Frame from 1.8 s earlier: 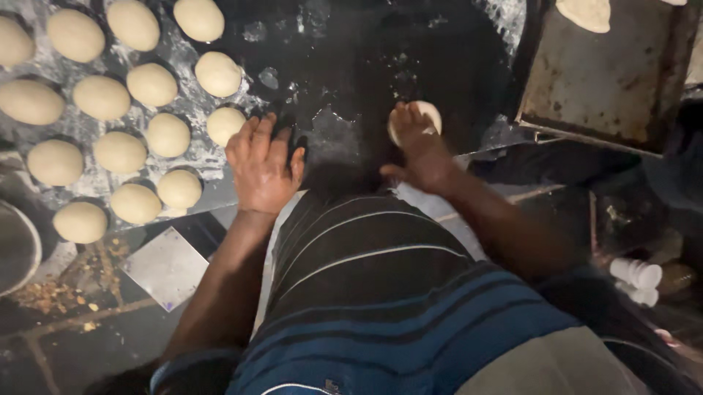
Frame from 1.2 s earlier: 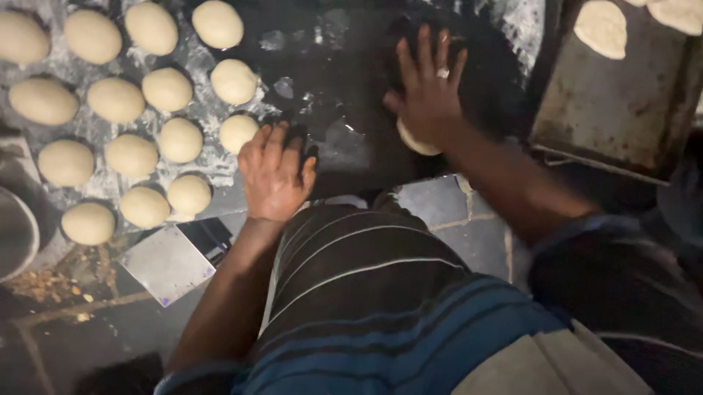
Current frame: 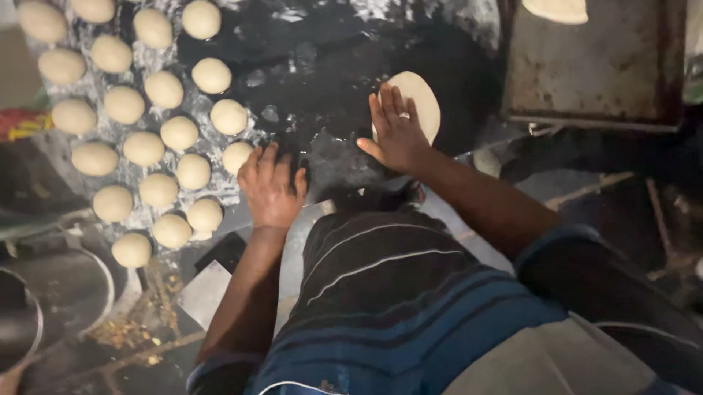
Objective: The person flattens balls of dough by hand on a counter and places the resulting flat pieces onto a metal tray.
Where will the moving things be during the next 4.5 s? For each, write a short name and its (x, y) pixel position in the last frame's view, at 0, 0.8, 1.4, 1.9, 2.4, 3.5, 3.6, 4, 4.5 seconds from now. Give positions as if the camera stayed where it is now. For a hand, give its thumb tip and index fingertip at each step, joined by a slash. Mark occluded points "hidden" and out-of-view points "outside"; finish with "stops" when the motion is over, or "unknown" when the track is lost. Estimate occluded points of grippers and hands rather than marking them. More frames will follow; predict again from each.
pale dough piece: (410, 110) (404, 118) (411, 108) (412, 105) (420, 117) (617, 24) stops
left hand: (303, 177)/(290, 161) (374, 158)/(378, 147) (392, 119)/(394, 88) (398, 91)/(394, 80) (404, 112)/(414, 80) (507, 61)/(507, 25) (426, 74)/(415, 50) (270, 162)/(240, 153) (248, 173)/(229, 163)
right hand: (362, 153)/(377, 103) (389, 190)/(391, 149) (422, 127)/(432, 100) (425, 114)/(432, 105) (428, 137)/(436, 127) (673, 87)/(682, 76) (700, 80)/(701, 69) (478, 12)/outside outside

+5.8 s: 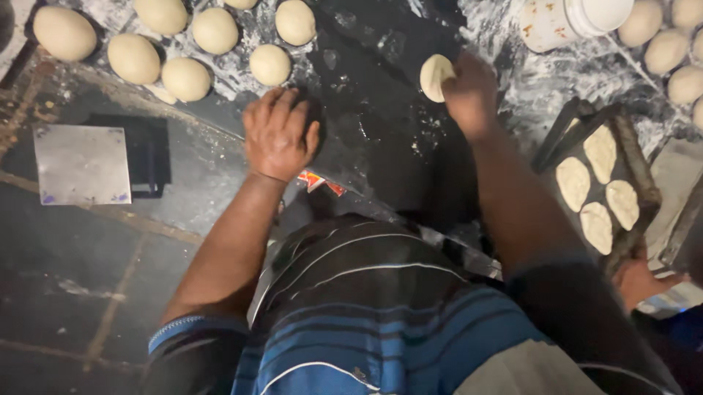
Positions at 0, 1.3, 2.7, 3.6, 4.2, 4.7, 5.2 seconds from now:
pale dough piece: (438, 78) (437, 152) (439, 158) (439, 154) (441, 152) (439, 154) (442, 170)
left hand: (313, 121)/(304, 100) (350, 137)/(348, 118) (348, 150)/(351, 129) (397, 181)/(411, 162) (428, 161)/(449, 140) (440, 141)/(447, 131) (447, 163)/(464, 159)
right hand: (454, 77)/(458, 68) (431, 101)/(464, 68) (394, 164)/(432, 134) (397, 205)/(417, 178) (442, 183)/(457, 165) (456, 168)/(463, 163) (452, 182)/(462, 170)

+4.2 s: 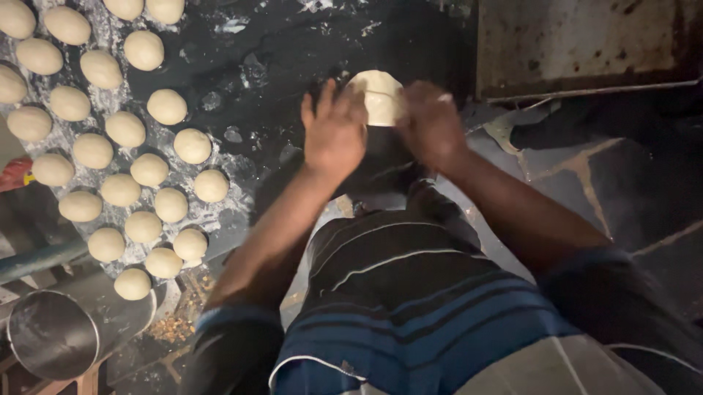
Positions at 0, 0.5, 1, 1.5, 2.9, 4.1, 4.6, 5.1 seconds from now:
pale dough piece: (376, 98) (383, 96) (380, 118) (572, 3) hidden (508, 15) stops
pale dough piece: hidden hidden hidden hidden hidden (352, 104) (383, 118) (379, 106)
left hand: (363, 123)/(359, 90) (358, 97)/(356, 81) (365, 117)/(367, 102) outside (283, 172)/(257, 167) (301, 180)/(281, 168) (314, 177)/(295, 164) (316, 174)/(301, 165)
right hand: (396, 123)/(395, 93) (403, 92)/(406, 80) (404, 112)/(401, 93) (591, 1)/outside unknown

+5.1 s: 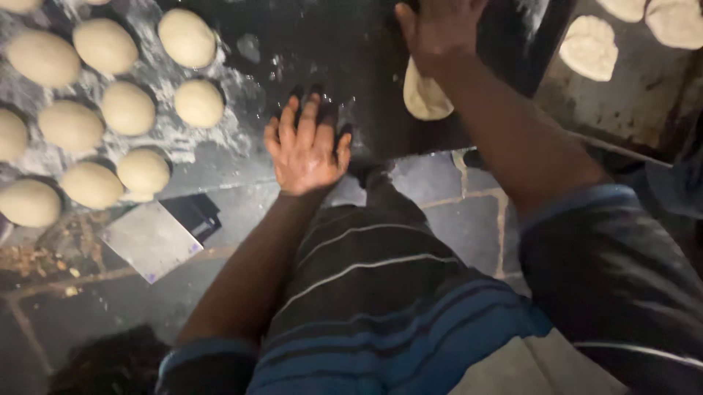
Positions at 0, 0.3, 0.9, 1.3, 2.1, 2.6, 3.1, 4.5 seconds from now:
pale dough piece: (427, 90) (419, 98) (414, 98) (427, 105) (397, 111) (402, 118) (391, 128) (498, 114)
pale dough piece: (199, 103) (199, 103) (199, 103) (199, 103) (199, 103) (199, 103) (199, 103) (199, 129)
left hand: (345, 135)/(330, 118) (348, 137)/(332, 117) (350, 136)/(333, 122) (355, 137)/(340, 116) (390, 158)/(397, 145) (408, 127)/(418, 98) (405, 133)/(414, 103) (222, 128)/(177, 119)
right hand: (401, 13)/outside (375, 49)/outside (386, 64)/(416, 15) (375, 125)/(406, 71) (418, 179)/(419, 154) (451, 138)/(463, 111) (430, 147)/(440, 135) (587, 221)/(584, 214)

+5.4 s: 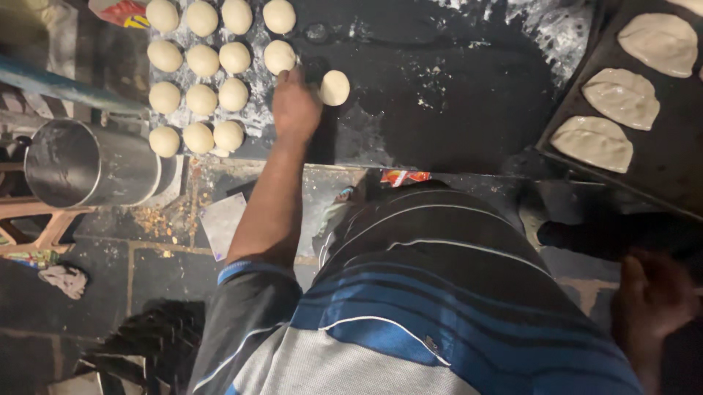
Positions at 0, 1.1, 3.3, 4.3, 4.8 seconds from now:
pale dough piece: (334, 88) (420, 110) hidden (408, 115) (397, 108)
left hand: (312, 86)/(309, 73) (331, 144)/(329, 124) (270, 202)/(266, 186) (274, 220)/(270, 205) (338, 176)/(354, 143)
right hand: (634, 271)/(634, 267) (410, 160)/(437, 118) unknown

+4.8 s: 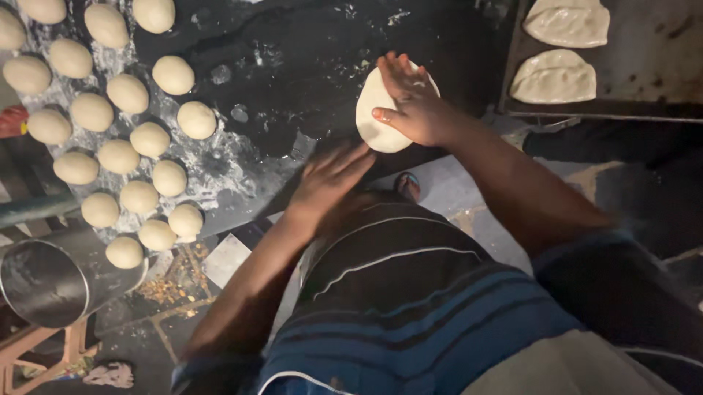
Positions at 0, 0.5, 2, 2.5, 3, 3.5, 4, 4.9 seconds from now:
pale dough piece: (393, 106) (418, 103) (422, 85) (524, 79) (634, 17) stops
pale dough piece: (196, 120) (196, 120) (196, 120) (196, 120) (196, 120) (210, 101) (310, 112) (212, 128)
left hand: (362, 198)/(365, 159) (376, 159)/(384, 132) (403, 68)/(407, 61) (489, 56)/(498, 24) (532, 31)/outside (205, 100)/(191, 99) (289, 116)/(290, 106) (206, 179)/(184, 164)
right hand: (376, 125)/(386, 68) (393, 192)/(401, 142) (434, 95)/(446, 78) (549, 96)/(553, 79) (679, 65)/outside (589, 124)/(593, 119) (586, 182)/(591, 176) (304, 175)/(289, 115)

